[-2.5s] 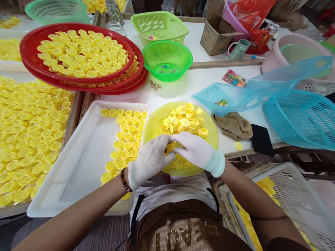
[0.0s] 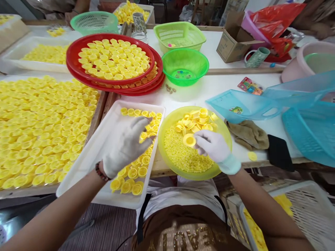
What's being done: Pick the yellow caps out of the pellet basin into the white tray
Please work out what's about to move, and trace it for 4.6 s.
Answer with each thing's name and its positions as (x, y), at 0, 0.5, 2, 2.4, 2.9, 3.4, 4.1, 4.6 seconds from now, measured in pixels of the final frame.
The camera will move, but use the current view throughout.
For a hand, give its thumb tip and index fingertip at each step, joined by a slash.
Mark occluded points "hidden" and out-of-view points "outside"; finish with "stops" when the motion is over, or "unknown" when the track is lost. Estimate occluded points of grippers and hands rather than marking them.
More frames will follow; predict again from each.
yellow plastic cap: (189, 140) (177, 148) (182, 149) (183, 148) (144, 136) (137, 134) (131, 132) (131, 132)
left hand: (157, 136)/(155, 122) (176, 151)/(179, 143) (179, 152)/(182, 146) (182, 152)/(184, 146) (146, 140)/(146, 133) unknown
right hand: (195, 139)/(193, 142) (193, 162)/(193, 149) (197, 151)/(195, 155) (196, 150)/(193, 153) (200, 140)/(198, 136) (205, 132)/(205, 137) (196, 158)/(198, 149) (195, 152)/(189, 150)

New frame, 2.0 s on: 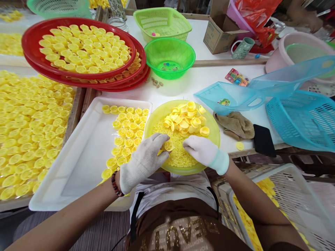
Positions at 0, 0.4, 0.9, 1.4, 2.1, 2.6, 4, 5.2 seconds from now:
yellow plastic cap: (169, 146) (170, 144) (125, 135) (119, 134) (112, 132) stops
yellow plastic cap: hidden hidden hidden hidden (165, 148) (172, 146) (103, 144) (108, 142)
left hand: (166, 149)/(169, 143) (169, 148)/(171, 142) (129, 140)/(128, 132) unknown
right hand: (185, 146)/(184, 150) (183, 145)/(181, 148) (187, 135)/(185, 131) (192, 126)/(193, 131) (185, 153)/(186, 143) (182, 147)/(177, 146) (187, 143)/(187, 140) (181, 156)/(184, 150)

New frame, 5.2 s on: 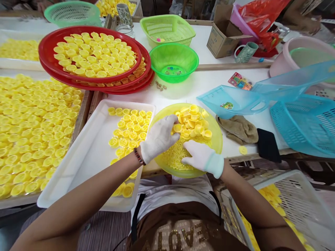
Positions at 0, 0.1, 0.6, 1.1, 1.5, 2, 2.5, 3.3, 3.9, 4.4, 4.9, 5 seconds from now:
yellow plastic cap: (177, 128) (172, 136) (175, 144) (176, 146) (177, 148) (173, 146) (96, 152) (110, 154) stops
yellow plastic cap: hidden hidden hidden hidden hidden hidden (199, 136) (174, 146) (176, 145) (175, 146) (173, 146) (171, 147)
left hand: (175, 133)/(177, 125) (169, 140)/(174, 133) (170, 149)/(173, 143) (178, 151)/(178, 145) (177, 151)/(178, 146) (173, 150)/(173, 143) (99, 155)/(96, 151) (165, 152)/(166, 143) (175, 149)/(176, 142) (176, 150)/(176, 143) (172, 150)/(173, 143) (171, 150)/(173, 145)
right hand: (184, 158)/(187, 153) (184, 156)/(185, 154) (179, 147)/(174, 142) (176, 151)/(179, 144) (183, 149)/(183, 144) (201, 142)/(197, 139) (202, 138)/(202, 137) (188, 150)/(192, 148) (183, 148)/(180, 148) (188, 151)/(188, 150) (181, 148)/(180, 150) (176, 148)/(174, 148)

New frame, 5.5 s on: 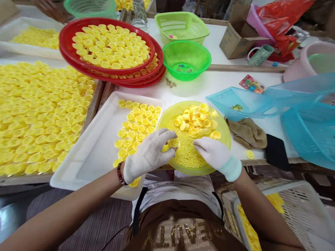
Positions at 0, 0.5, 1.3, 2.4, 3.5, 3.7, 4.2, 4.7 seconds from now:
yellow plastic cap: (174, 142) (106, 159) (113, 152) stops
yellow plastic cap: hidden hidden hidden hidden (177, 136) (179, 136) (182, 141) (185, 143)
left hand: (174, 146)/(174, 139) (107, 160)/(104, 156) (115, 142)/(115, 146) (117, 142)/(118, 144) (178, 138)/(175, 134) (177, 140)/(177, 135) (181, 146)/(181, 139) (184, 148)/(184, 141)
right hand: (197, 147)/(193, 146) (195, 151)/(196, 154) (195, 152)/(195, 154) (194, 151)/(195, 154) (192, 157)/(191, 154) (195, 151)/(191, 153) (194, 147)/(192, 146) (193, 141)/(188, 143)

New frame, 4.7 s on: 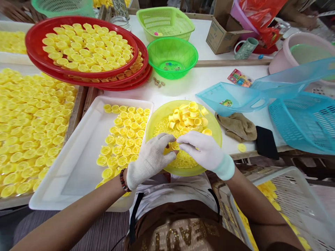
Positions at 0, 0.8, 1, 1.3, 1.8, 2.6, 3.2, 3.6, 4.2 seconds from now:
yellow plastic cap: (175, 146) (73, 183) (91, 179) (95, 174) stops
yellow plastic cap: hidden (184, 134) (180, 137) (174, 140) (174, 139) (173, 141) (176, 145) (160, 146) (86, 187)
left hand: (175, 150)/(175, 143) (76, 185)/(75, 181) (89, 183)/(89, 181) (93, 174)/(93, 161) (166, 145)/(168, 140) (176, 144)/(177, 137) (176, 148)/(177, 142) (160, 151)/(158, 143) (79, 194)/(80, 189)
right hand: (183, 144)/(178, 146) (185, 136)/(187, 139) unknown

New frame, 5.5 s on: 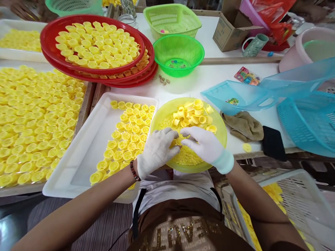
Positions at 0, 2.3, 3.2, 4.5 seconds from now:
yellow plastic cap: (176, 142) (114, 109) hidden hidden
left hand: (178, 145)/(176, 140) (115, 116)/(116, 112) (174, 146)/(173, 140) (175, 144)/(174, 138)
right hand: (185, 140)/(181, 137) (188, 150)/(188, 152) (186, 144)/(188, 139) (184, 139)/(179, 136)

